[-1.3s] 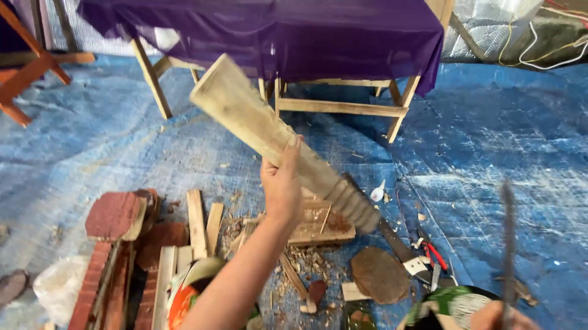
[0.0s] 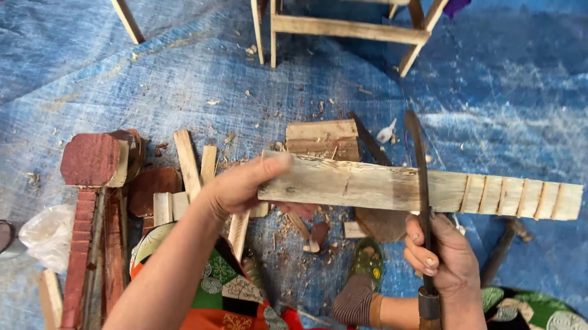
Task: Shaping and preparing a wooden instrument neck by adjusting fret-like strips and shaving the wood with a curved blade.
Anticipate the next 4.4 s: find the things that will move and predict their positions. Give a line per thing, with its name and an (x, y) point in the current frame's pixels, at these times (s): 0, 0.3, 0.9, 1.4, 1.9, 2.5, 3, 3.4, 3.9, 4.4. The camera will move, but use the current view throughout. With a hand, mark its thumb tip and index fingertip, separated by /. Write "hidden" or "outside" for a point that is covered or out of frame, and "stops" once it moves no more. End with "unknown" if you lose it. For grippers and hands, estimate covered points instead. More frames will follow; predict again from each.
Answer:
pale wooden instrument neck with frets: (418, 190) (436, 202) (443, 195) (434, 182) (428, 192) (429, 194) (429, 193) (429, 192) (422, 187) (413, 199)
dark curved blade knife: (425, 215) (432, 225) (426, 242) (353, 246) (349, 248) (349, 253) (349, 249) stops
left hand: (291, 162)/(318, 180) (306, 201)/(319, 153) (348, 255)/(344, 246) (343, 237)/(334, 233) (333, 241)/(329, 237) (334, 244)/(328, 241) (333, 251)/(333, 246) (333, 253)/(330, 243) (337, 244)/(328, 237) (333, 242)/(321, 236)
right hand: (435, 214)/(420, 233) (442, 226)/(427, 231) (433, 235)/(418, 223) (359, 272)/(362, 217) (357, 275)/(356, 230) (356, 275)/(355, 232) (358, 275)/(354, 241) (355, 271)/(348, 248) (354, 276)/(348, 228) (355, 280)/(350, 237)

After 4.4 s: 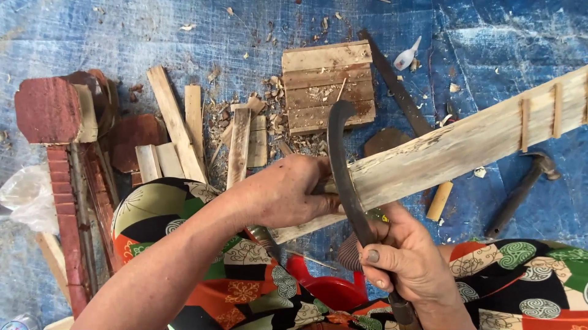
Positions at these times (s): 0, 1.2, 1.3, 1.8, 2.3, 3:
pale wooden instrument neck with frets: (446, 152) (431, 160) (432, 162) (437, 161) (437, 151) (440, 156)
left hand: (339, 207)/(323, 198) (342, 216)/(330, 201) (341, 216)/(327, 204) (326, 224)/(317, 225) (343, 225)/(334, 211) (341, 215)/(332, 203)
right hand: (365, 251)/(358, 198) (366, 254)/(358, 202) (365, 256)/(359, 192) (363, 253)/(358, 215) (365, 246)/(371, 216) (367, 249)/(362, 200)

